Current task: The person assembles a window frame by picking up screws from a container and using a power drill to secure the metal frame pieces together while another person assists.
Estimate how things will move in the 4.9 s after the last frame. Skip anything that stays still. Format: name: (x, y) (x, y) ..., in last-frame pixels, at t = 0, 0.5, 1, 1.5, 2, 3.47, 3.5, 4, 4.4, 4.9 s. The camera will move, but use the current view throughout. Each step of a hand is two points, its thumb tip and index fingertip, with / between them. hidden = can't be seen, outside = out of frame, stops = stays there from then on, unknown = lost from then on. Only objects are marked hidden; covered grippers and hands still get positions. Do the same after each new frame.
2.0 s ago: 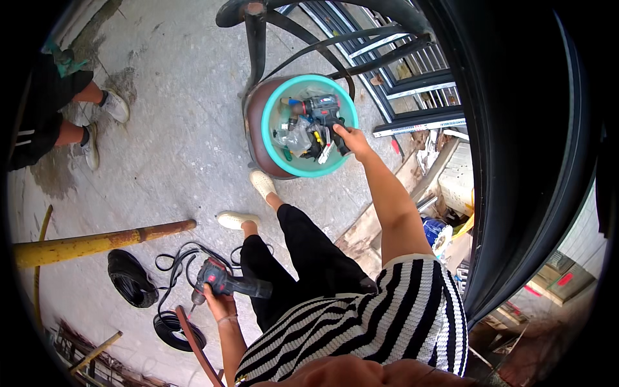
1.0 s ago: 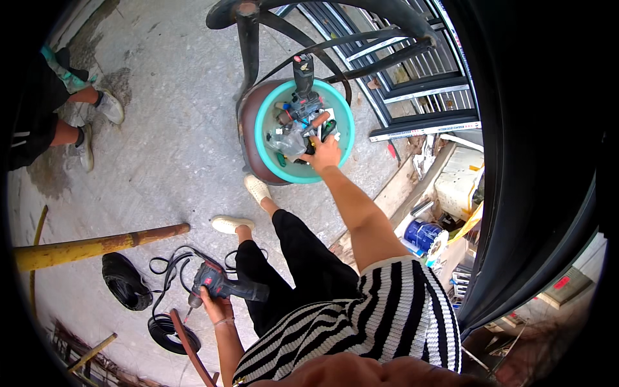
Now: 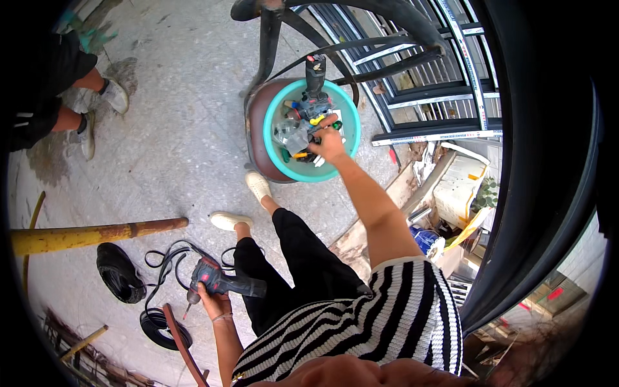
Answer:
grey and red cordless drill with red bit: (211, 277) (210, 278) (211, 277) (211, 277) (211, 278) (210, 266) (206, 268) (179, 295) (165, 323) (111, 351)
right hand: (310, 147)/(320, 134) (310, 123)/(314, 119) (325, 154)/(325, 155) (317, 155)/(318, 156) (301, 154)/(315, 155) (224, 273)/(221, 268) (219, 274)/(216, 268) (194, 326)/(191, 319) (190, 353)/(181, 331) (142, 369)/(128, 356)

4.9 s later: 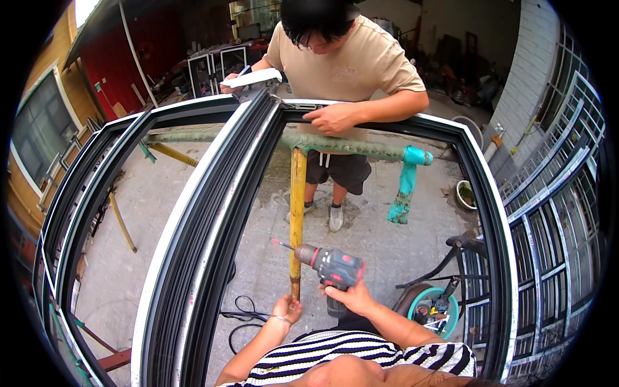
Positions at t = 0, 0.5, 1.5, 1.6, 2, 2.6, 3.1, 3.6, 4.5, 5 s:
grey and red cordless drill with red bit: (337, 268) (342, 200) (342, 169) (346, 165) (346, 163) (342, 164) (353, 161) (349, 157) (338, 156) (339, 146)
small silver screw: hidden hidden hidden hidden hidden (291, 164) (299, 125) (291, 136) (276, 148) (278, 124)
left hand: (290, 294)/(293, 296) (290, 248)/(291, 245) (280, 181)/(280, 180) (281, 179)/(280, 177) (281, 170)/(285, 169) (279, 162)/(283, 161) (302, 127)/(305, 126) (300, 167)/(299, 166) (320, 166)/(310, 143) (319, 163)/(307, 148)
right hand: (327, 289)/(325, 281) (343, 214)/(340, 205) (345, 179)/(339, 175) (349, 175)/(343, 171) (349, 175)/(344, 169) (342, 175)/(338, 170) (341, 171)/(338, 169) (339, 168)/(330, 166) (332, 172)/(321, 169) (328, 159)/(319, 155)

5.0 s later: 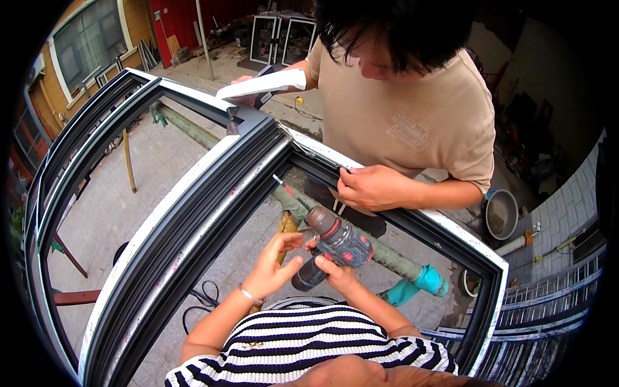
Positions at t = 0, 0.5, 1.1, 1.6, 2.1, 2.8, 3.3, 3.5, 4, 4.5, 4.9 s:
grey and red cordless drill with red bit: (342, 244) (303, 248) (277, 268) (278, 264) (281, 260) (276, 265) (282, 263) (291, 247) (302, 232) stops
small silver screw: (277, 179) (257, 151) (273, 159) (314, 179) (322, 181) (321, 188) (333, 193) (337, 183) (344, 173) stops
left hand: (303, 262)/(299, 233) (305, 263)/(289, 228) (281, 264)/(272, 254) (289, 264)/(288, 260) (293, 263)/(294, 258) (290, 270)/(288, 265) (296, 268)/(293, 264) (304, 256)/(303, 250) (314, 244)/(312, 237) stops
right hand: (318, 259)/(312, 244) (275, 261)/(280, 233) (305, 267)/(309, 244) (377, 237)/(381, 225) (378, 214)/(374, 206) (343, 166)/(344, 155) (354, 175)/(362, 165) stops

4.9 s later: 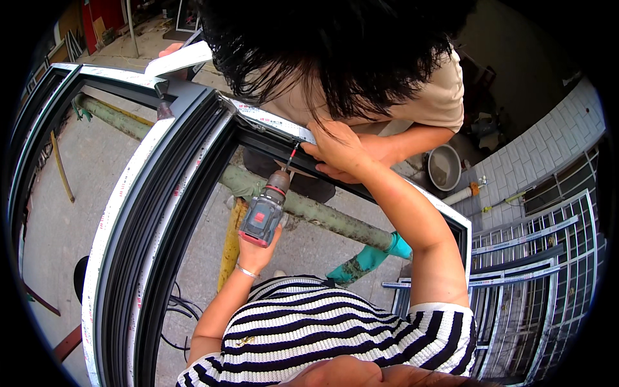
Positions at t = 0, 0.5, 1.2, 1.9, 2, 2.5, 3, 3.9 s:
left hand: (278, 226)/(275, 219) (279, 226)/(274, 223) (281, 227)/(277, 222) (287, 231)/(283, 227) stops
right hand: (307, 147)/(316, 135) (306, 145)/(316, 134) (307, 146)/(318, 136) (310, 145)/(307, 132) (312, 149)/(306, 134) (338, 175)/(320, 167) (319, 165)/(308, 153) (325, 158)/(316, 149)

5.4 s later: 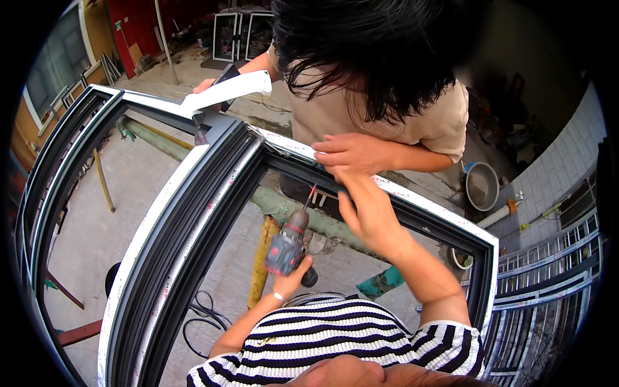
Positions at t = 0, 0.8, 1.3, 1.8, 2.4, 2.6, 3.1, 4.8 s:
grey and red cordless drill with red bit: (286, 251) (302, 262) (313, 255) (315, 266) (392, 262) (396, 263) (387, 246) (315, 188)
small silver screw: hidden hidden hidden hidden hidden hidden (257, 211) (264, 156)
left hand: (309, 260)/(301, 241) (280, 265)/(278, 251) (287, 276)/(288, 265) (291, 261)/(291, 252) (255, 205)/(253, 207) (252, 205)/(254, 209) (253, 205)/(259, 206) (266, 165)/(265, 155)
right hand: (344, 198)/(342, 170) (300, 280)/(298, 261) (304, 283)/(300, 276) (309, 287)/(307, 273) (394, 266)/(376, 248) (395, 262)/(378, 246) (389, 257)/(379, 239) (300, 202)/(293, 200)

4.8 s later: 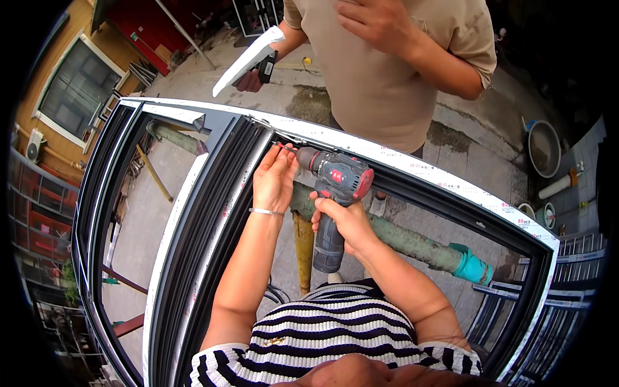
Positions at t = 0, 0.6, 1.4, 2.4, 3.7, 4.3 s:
grey and red cordless drill with red bit: (338, 180) (337, 182) (344, 184) (346, 186) (346, 185) (346, 192)
left hand: (284, 156)/(282, 144) (198, 182)/(187, 165) (210, 185)/(210, 170) stops
right hand: (319, 200)/(313, 197) (317, 198)/(309, 198) (322, 201)/(319, 203) (320, 205)/(320, 206) (320, 204)/(319, 205) (317, 209)/(316, 209)

